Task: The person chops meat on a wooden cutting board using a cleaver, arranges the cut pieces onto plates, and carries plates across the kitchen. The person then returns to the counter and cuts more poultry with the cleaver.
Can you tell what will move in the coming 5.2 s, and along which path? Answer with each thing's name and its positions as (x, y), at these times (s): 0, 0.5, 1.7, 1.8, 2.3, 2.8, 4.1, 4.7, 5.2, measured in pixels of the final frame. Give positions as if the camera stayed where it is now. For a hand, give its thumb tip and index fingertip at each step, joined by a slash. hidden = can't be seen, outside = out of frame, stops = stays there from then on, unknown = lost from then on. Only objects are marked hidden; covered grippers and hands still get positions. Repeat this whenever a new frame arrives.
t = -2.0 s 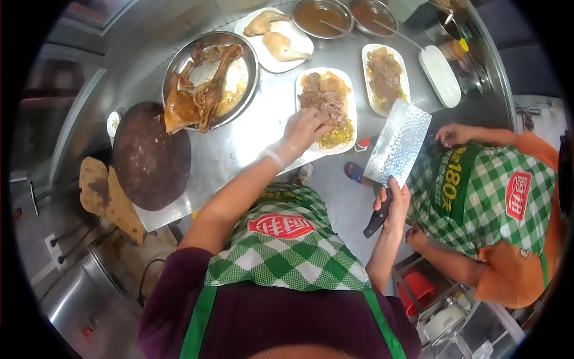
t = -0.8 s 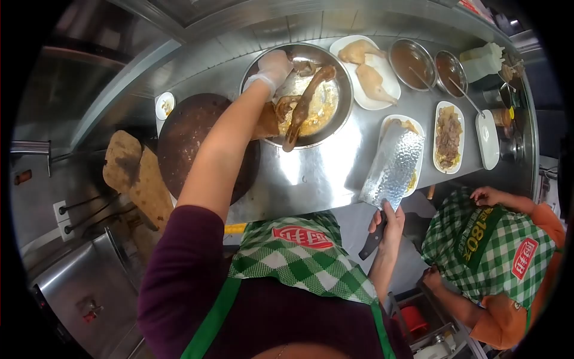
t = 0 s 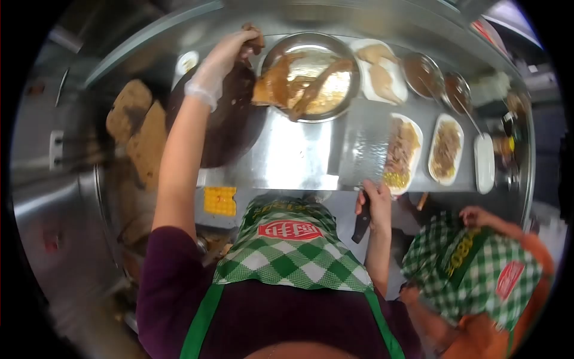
steel cleaver with black handle: (366, 153) (329, 166) (202, 125) (203, 123) (227, 120) (254, 125) (211, 122) (261, 130) (236, 132)
dark braised meat chunk: (253, 41) (285, 37) (200, 121) (202, 122) (187, 121) stops
curved strip of meat: hidden hidden (217, 112) (217, 112) (214, 110) (216, 90) (207, 92) stops
left hand: (255, 33)/(258, 40) (286, 24)/(288, 30) (199, 124)/(196, 126) (199, 125)/(198, 128) (210, 116)/(203, 109) (208, 104)/(206, 99) (206, 128)/(203, 123) (196, 103)/(196, 101) (165, 169)/(166, 168)
right hand: (364, 180)/(363, 183) (328, 199)/(326, 203) (214, 145)/(222, 147) (218, 146)/(226, 149) (240, 146)/(246, 146) (265, 151)/(271, 154) (227, 143)/(235, 142) (271, 157)/(277, 166) (252, 153)/(259, 155)

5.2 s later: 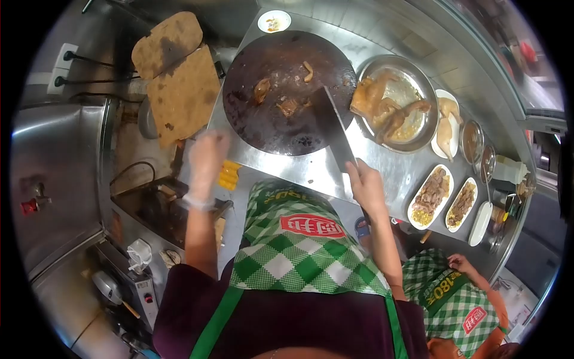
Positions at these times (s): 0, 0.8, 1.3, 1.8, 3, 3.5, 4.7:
steel cleaver with black handle: (335, 135) (345, 104) (332, 90) (358, 136) (437, 256) (439, 251) (430, 251)
curved strip of meat: (308, 71) (307, 72) (305, 73) (315, 72) (441, 176) (439, 173) (438, 172)
left hand: (223, 138)/(223, 136) (306, 79)/(301, 73) (302, 77)/(301, 75) (309, 75)/(314, 71) (443, 192)/(442, 185) (442, 189)/(440, 183) (434, 213)/(444, 197)
right hand: (349, 165)/(350, 168) (357, 137)/(360, 141) (349, 117)/(357, 127) (366, 161)/(361, 174) (431, 272)/(424, 275) (433, 267)/(427, 270) (424, 268)/(418, 270)

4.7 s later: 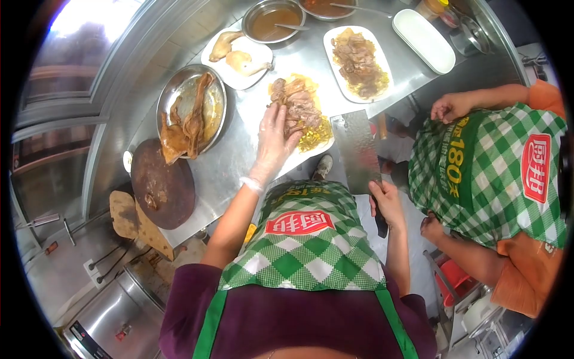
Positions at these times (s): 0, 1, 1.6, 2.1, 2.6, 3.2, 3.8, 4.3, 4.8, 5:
steel cleaver with black handle: (358, 157) (345, 154) (345, 153) (345, 153) (343, 146) (341, 146) (342, 148) (336, 145) stops
left hand: (295, 129)/(282, 106) (300, 114)/(306, 101) (313, 121)/(310, 107) (314, 123)/(310, 111) (307, 122)/(309, 107) (300, 119)/(302, 104) (281, 96)/(288, 85) (290, 107)/(294, 100) (305, 99)/(295, 103) (295, 100)/(293, 98)
right hand: (371, 183)/(369, 190) (364, 174)/(365, 185) (363, 174)/(363, 186) (362, 174)/(363, 186) (361, 169)/(364, 182) (361, 169)/(364, 181) (362, 169)/(366, 182) (355, 167)/(361, 180) stops

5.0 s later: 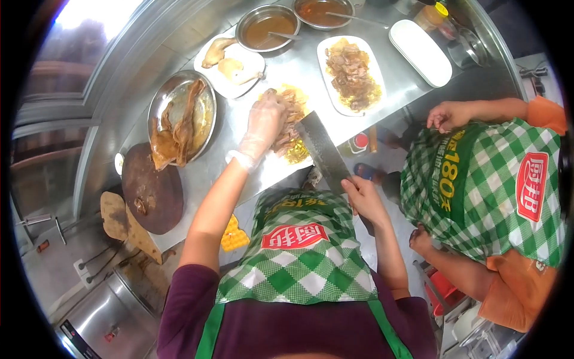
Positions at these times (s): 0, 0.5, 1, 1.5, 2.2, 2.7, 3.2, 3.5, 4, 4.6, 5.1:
steel cleaver with black handle: (325, 158) (324, 157) (331, 155) (353, 150) (322, 134) (198, 170) (151, 217) (167, 199) (192, 195) (359, 164) (391, 160)
flat brown slice of meat: (151, 201) (151, 201) (151, 201) (151, 201) (151, 201) (151, 201) (150, 203) (150, 204) (150, 206) (223, 130) (332, 55)
left hand: (286, 111)/(283, 108) (276, 110)/(288, 98) (269, 108)/(275, 95) (299, 121)/(289, 95) (174, 162)/(166, 158) (136, 215)/(129, 213) (138, 208)/(131, 203) (152, 208)/(147, 195) (151, 205)/(151, 202) (296, 90)/(298, 89) (331, 57)/(329, 53)
right hand: (343, 181)/(349, 194) (343, 180)/(349, 193) (348, 178)/(349, 189) (363, 174)/(361, 185) (341, 163)/(336, 166) (213, 196)/(222, 200) (167, 226)/(175, 225) (180, 211)/(188, 217) (208, 219)/(214, 224) (369, 194)/(362, 192) (397, 186)/(392, 191)

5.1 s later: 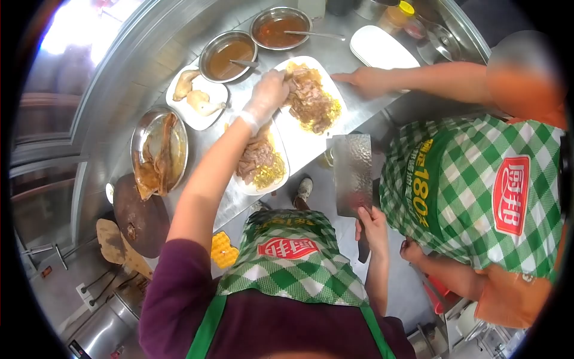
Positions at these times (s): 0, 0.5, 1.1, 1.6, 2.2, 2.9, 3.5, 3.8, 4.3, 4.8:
steel cleaver with black handle: (353, 181) (362, 174) (208, 179) (156, 215) (163, 215) (156, 220) (156, 224) (147, 227) (141, 234) (140, 234)
dark braised meat chunk: (130, 231) (130, 231) (130, 231) (128, 228) (139, 224) (142, 221) (140, 226) (138, 225) (140, 223) (145, 225)
left hand: (287, 82)/(285, 78) (280, 90)/(280, 85) (131, 240)/(123, 237) (129, 231)/(122, 227) (137, 226)/(134, 222) (140, 225)/(138, 223) (139, 227)/(138, 225) (138, 230)/(134, 226) (138, 231)/(136, 228) (142, 227)/(137, 224)
right hand: (360, 208)/(356, 212) (368, 201)/(360, 203) (225, 202)/(228, 201) (167, 235)/(176, 244) (177, 235)/(184, 236) (172, 238)/(180, 238) (174, 240)/(182, 240) (159, 242)/(167, 242) (151, 246)/(153, 243) (149, 245)/(149, 242)

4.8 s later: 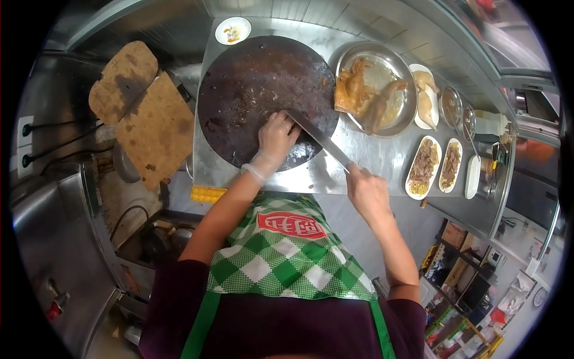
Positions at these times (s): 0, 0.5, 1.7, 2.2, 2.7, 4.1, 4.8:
steel cleaver with black handle: (321, 142) (307, 124) (313, 137) (309, 125) (303, 118) (344, 130) (407, 186)
dark braised meat chunk: (293, 127) (295, 116) (293, 128) (296, 122) (293, 121) (309, 121) (312, 111)
left hand: (297, 127)/(295, 118) (300, 124)/(299, 117) (295, 132)/(293, 126) (295, 132)/(294, 126) (294, 135)/(294, 131) (306, 129)/(308, 114) (308, 120)/(306, 110)
right hand: (354, 175)/(354, 171) (338, 153)/(340, 154) (341, 165)/(345, 164) (332, 151)/(337, 151) (325, 143)/(331, 145) (353, 168)/(351, 169) (401, 208)/(393, 218)

